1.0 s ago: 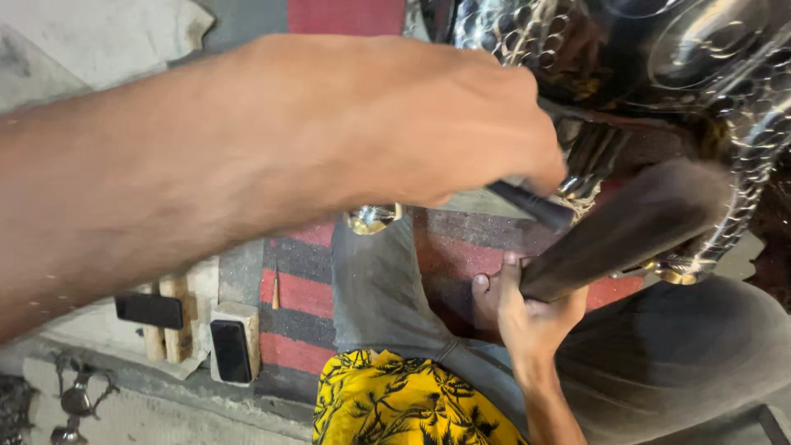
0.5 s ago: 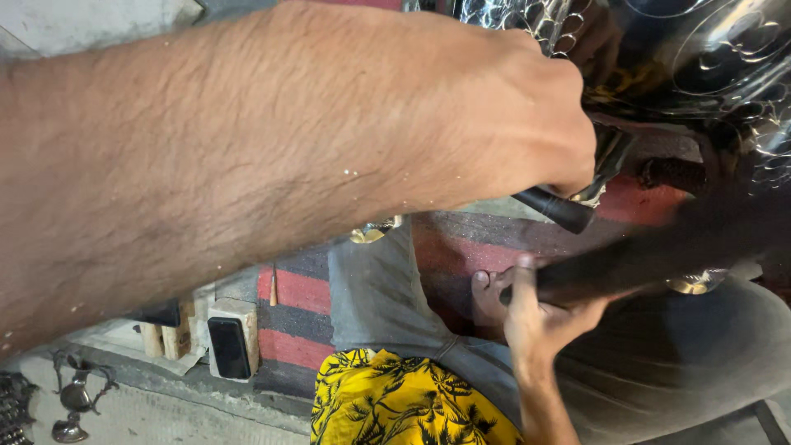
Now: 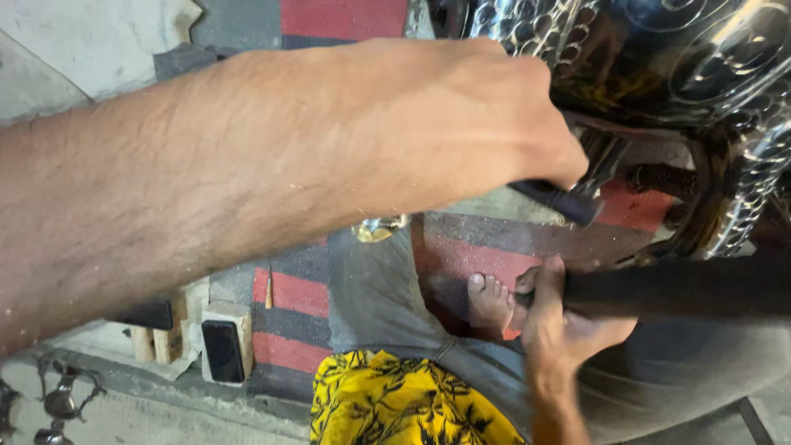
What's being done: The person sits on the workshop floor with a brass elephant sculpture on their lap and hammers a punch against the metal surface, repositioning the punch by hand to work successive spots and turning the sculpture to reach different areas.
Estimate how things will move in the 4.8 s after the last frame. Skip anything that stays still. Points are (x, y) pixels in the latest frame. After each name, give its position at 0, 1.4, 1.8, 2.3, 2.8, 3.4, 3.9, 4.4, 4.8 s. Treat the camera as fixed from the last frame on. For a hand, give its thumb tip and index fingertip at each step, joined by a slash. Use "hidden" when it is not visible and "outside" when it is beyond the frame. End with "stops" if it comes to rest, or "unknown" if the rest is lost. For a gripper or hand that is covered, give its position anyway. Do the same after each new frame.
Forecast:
dark metal punch: (554, 199) (397, 142) (565, 147) (540, 126) (499, 81) (412, 107) (358, 124) (362, 113) (391, 100)
wooden mallet stick: (674, 289) (570, 87) (725, 279) outside outside (458, 45) (436, 19) outside outside
left hand: (461, 149)/(568, 157) (429, 152)/(406, 116) (507, 146)/(604, 118) (469, 142)/(552, 92) (444, 128)/(478, 49) (416, 134)/(393, 111) (412, 127)/(363, 128) (410, 126)/(368, 99) (430, 119)/(410, 101)
right hand: (557, 253)/(582, 259) (688, 205)/(707, 125) (602, 266)/(656, 260) (733, 245)/(728, 266) outside (694, 24)/outside (769, 19)/outside (717, 14)/outside (708, 32)/outside

